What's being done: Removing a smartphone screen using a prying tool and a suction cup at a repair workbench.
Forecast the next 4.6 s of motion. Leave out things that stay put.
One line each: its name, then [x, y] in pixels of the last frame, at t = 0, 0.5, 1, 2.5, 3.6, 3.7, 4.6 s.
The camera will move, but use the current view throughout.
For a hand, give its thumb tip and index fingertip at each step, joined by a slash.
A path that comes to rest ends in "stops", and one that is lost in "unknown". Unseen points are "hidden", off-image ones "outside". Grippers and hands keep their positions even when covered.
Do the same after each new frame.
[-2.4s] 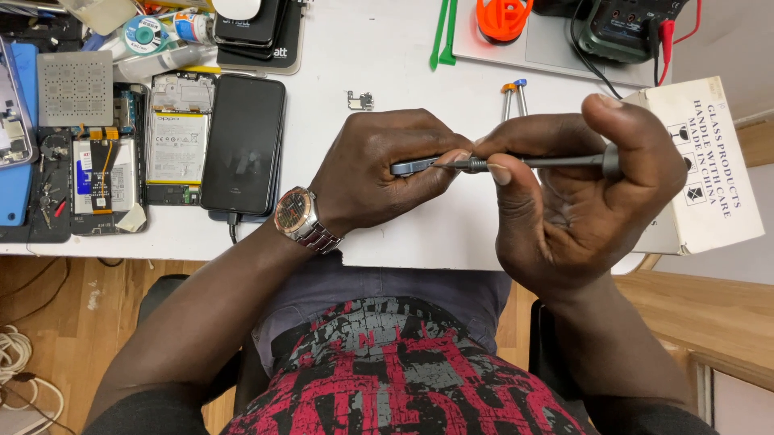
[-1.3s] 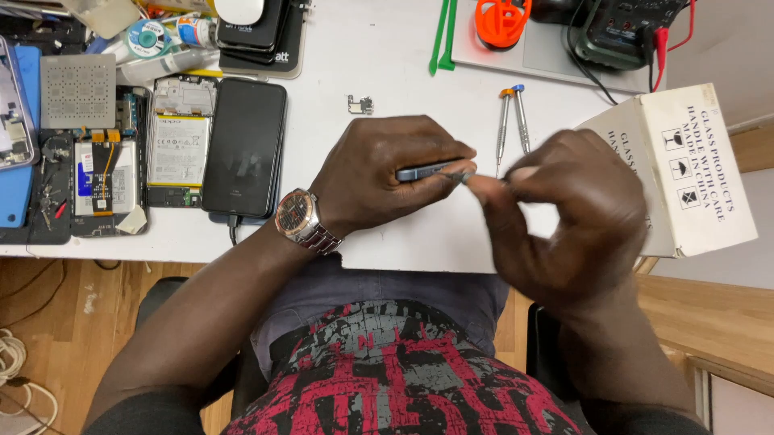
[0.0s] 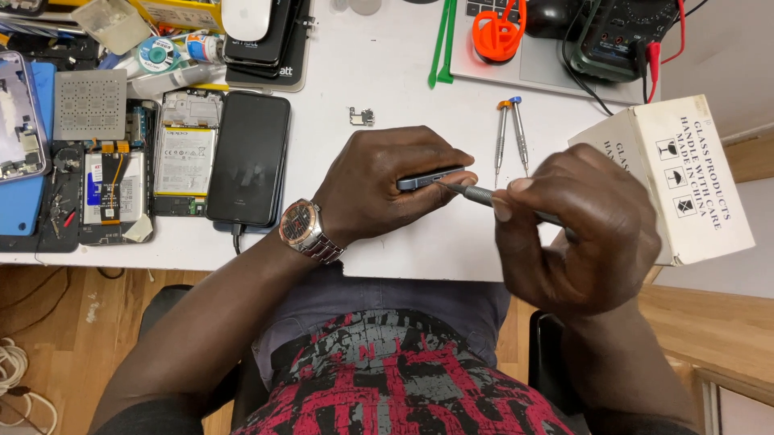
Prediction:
dark blue iPhone: [428, 180] [426, 177] [424, 179] [436, 237] [444, 185] [451, 176] [393, 153]
gray precision screwdriver: [496, 199] [516, 189] [523, 185] hidden [417, 75] stops
left hand: [467, 182]/[473, 163] [457, 177]/[469, 156] [464, 175]/[472, 160] [467, 245]/[462, 225] [455, 239]/[482, 220] [438, 244]/[476, 151] [363, 119]/[416, 113]
right hand: [499, 200]/[534, 182] [475, 197]/[544, 152] [491, 192]/[578, 144] [394, 53]/[387, 52] [446, 147]/[440, 125] [458, 135]/[458, 112] [429, 162]/[422, 141]

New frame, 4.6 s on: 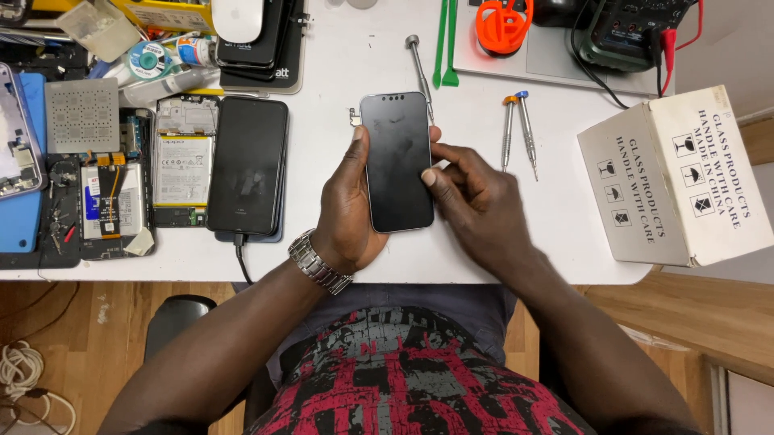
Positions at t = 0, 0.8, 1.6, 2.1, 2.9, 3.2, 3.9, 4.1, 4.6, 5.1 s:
dark blue iPhone: [398, 162] [395, 163] [391, 155] [395, 166] [388, 171] [387, 180] [389, 178] [388, 179] [393, 184] [401, 178]
orange suction cup: [502, 27] [500, 70] [413, 178] [474, 123] [457, 136] [450, 167] [395, 222] [392, 223] [397, 223] [445, 191]
left hand: [367, 128]/[421, 119] [355, 132]/[417, 117] [355, 125]/[420, 120] [395, 144]/[388, 111] [344, 127]/[379, 97] [343, 121]/[396, 110] [344, 124]/[399, 103] [345, 124]/[400, 105] [354, 125]/[411, 111] [367, 207]/[434, 100]
right hand: [435, 169]/[428, 148] [505, 82]/[510, 75] [435, 216]/[425, 161] [468, 150]/[480, 125] [452, 171]/[467, 150] [454, 205]/[470, 176] [394, 259]/[398, 190] [390, 264]/[399, 201] [405, 222]/[409, 205] [487, 175]/[481, 193]

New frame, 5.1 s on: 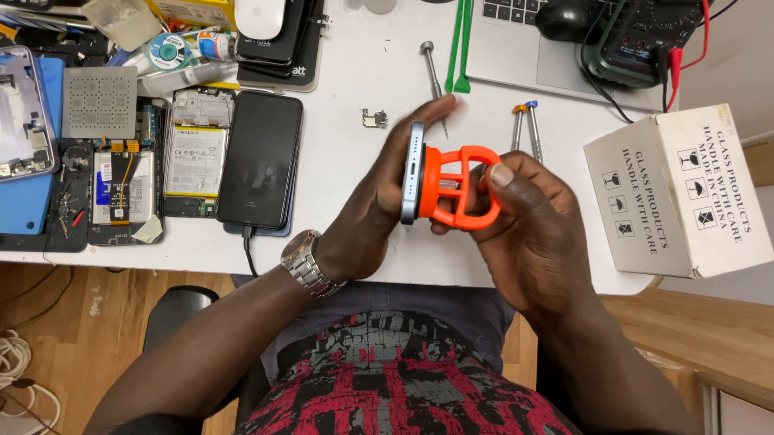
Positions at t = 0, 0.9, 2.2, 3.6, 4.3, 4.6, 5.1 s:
dark blue iPhone: [412, 173] [396, 205] [393, 202] [396, 199] [389, 216] [438, 172] [442, 196]
orange suction cup: [455, 187] [424, 193] [425, 198] [405, 160] [417, 193] [432, 183] [429, 187]
translucent needle-tip squeeze bottle: [380, 5] [380, 5] [380, 5] [380, 5] [465, 109] [491, 142] [503, 201]
left hand: [383, 196]/[447, 99] [383, 160]/[449, 166] [372, 162]/[451, 155] [377, 106]/[445, 148] [428, 136]/[419, 169] [472, 215]/[443, 139] [442, 223]/[423, 153]
right hand: [496, 174]/[488, 192] [406, 240]/[433, 219] [408, 223]/[436, 227] [426, 116]/[421, 141] unknown

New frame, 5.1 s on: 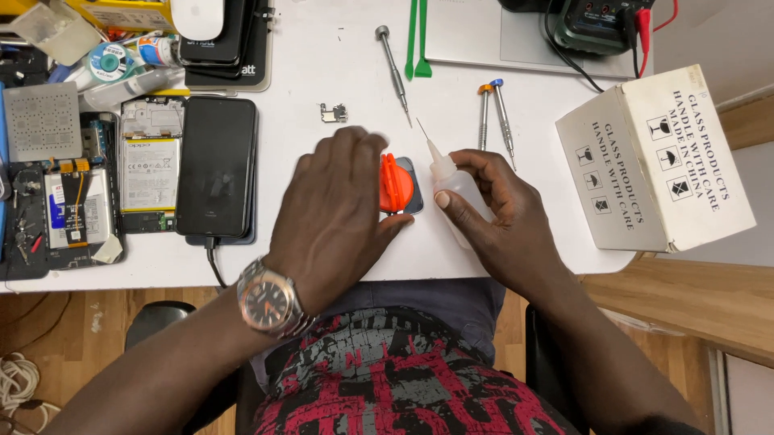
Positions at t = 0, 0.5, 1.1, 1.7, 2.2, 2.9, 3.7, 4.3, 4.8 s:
dark blue iPhone: [409, 193] [413, 195] [412, 200] [393, 204] [398, 200] [393, 204] stops
orange suction cup: [394, 185] [419, 181] [425, 171] [414, 177] stops
translucent needle-tip squeeze bottle: [458, 197] [469, 210] [470, 207] [481, 241] [484, 235] [479, 232] [478, 233] [478, 238] [482, 249]
left hand: [412, 220]/[383, 150] [415, 217]/[414, 174] [428, 209]/[424, 161] [418, 213]/[426, 148] stops
right hand: [441, 196]/[448, 163] [453, 201]/[463, 165] [457, 192]/[463, 160] [469, 220]/[466, 189] [471, 213]/[466, 185] [465, 211]/[459, 185] [463, 213]/[456, 185] [467, 220]/[457, 190] [470, 232]/[461, 202]

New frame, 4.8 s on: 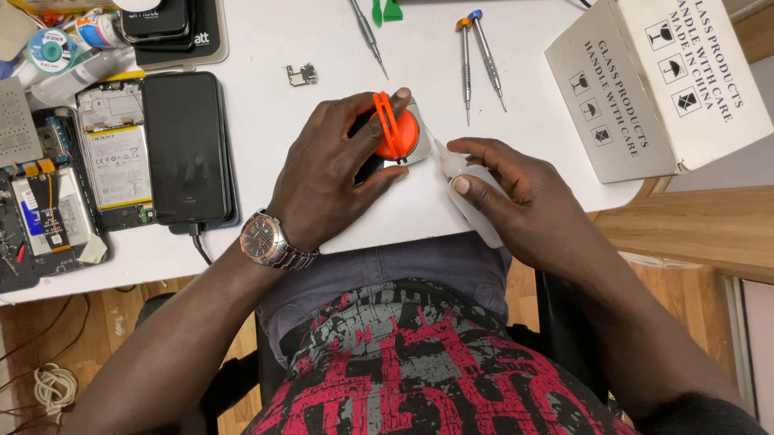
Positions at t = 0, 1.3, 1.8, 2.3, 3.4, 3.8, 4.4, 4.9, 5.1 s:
dark blue iPhone: [375, 163] [377, 154] [375, 166] [377, 172] [371, 153] [368, 137] [370, 179] [380, 188] [375, 181]
orange suction cup: [394, 129] [391, 119] [380, 112] [392, 167] [401, 76] [413, 75] [367, 126] [366, 140] [360, 132]
translucent needle-tip squeeze bottle: [476, 197] [540, 97] stops
left hand: [406, 169]/[403, 97] [405, 159]/[394, 86] [395, 156]/[382, 103] [325, 84]/[393, 85] [361, 88]/[404, 73] [376, 70]/[401, 68] [301, 90]/[333, 71] [316, 90]/[388, 81] [303, 85]/[358, 85]
right hand: [460, 178]/[448, 149] [533, 108]/[595, 54] [376, 132]/[374, 88] [424, 107]/[401, 94] [413, 41]/[436, 57] [396, 118]/[390, 14] [358, 139]/[346, 67] [369, 148]/[358, 118] [363, 149]/[378, 110]

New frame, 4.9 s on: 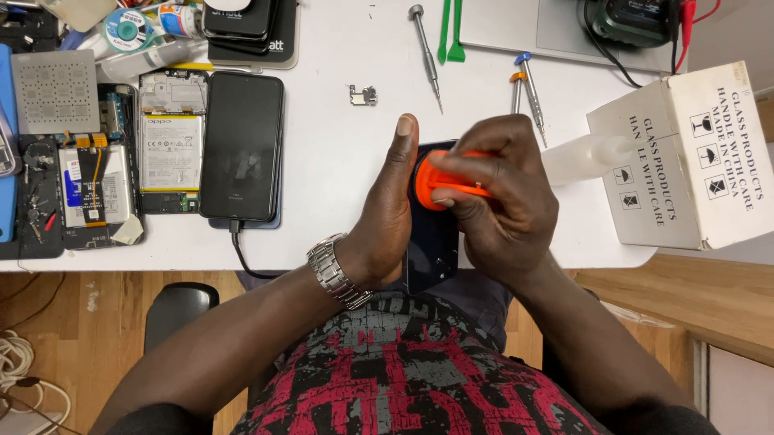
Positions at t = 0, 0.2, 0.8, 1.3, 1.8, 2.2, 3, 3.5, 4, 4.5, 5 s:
dark blue iPhone: [432, 220] [428, 213] [414, 195] [417, 192] [415, 193] [415, 193] [417, 192] [415, 193] [411, 179] [393, 201] [383, 196]
orange suction cup: [443, 180] [437, 172] [442, 174] [445, 180] [443, 180] [444, 180] [444, 181] [445, 181] [441, 183] [422, 191] [403, 171]
left hand: [400, 126]/[450, 122] [389, 119]/[421, 120] [386, 123]/[463, 137] [396, 129]/[468, 136] [391, 127]/[465, 134] [392, 127]/[467, 134] [400, 133]/[464, 136] [403, 128]/[461, 134] [448, 166]/[456, 133] [419, 173]/[440, 143] [394, 149]/[426, 125]
right hand: [444, 188]/[437, 159] [433, 185]/[461, 157] [433, 213]/[454, 202] [429, 208]/[465, 220] [427, 209]/[468, 221] [428, 209]/[469, 223] [425, 209]/[463, 221] [427, 211]/[469, 220] [419, 215]/[450, 213] [491, 53]/[486, 47] [446, 75]/[444, 49]

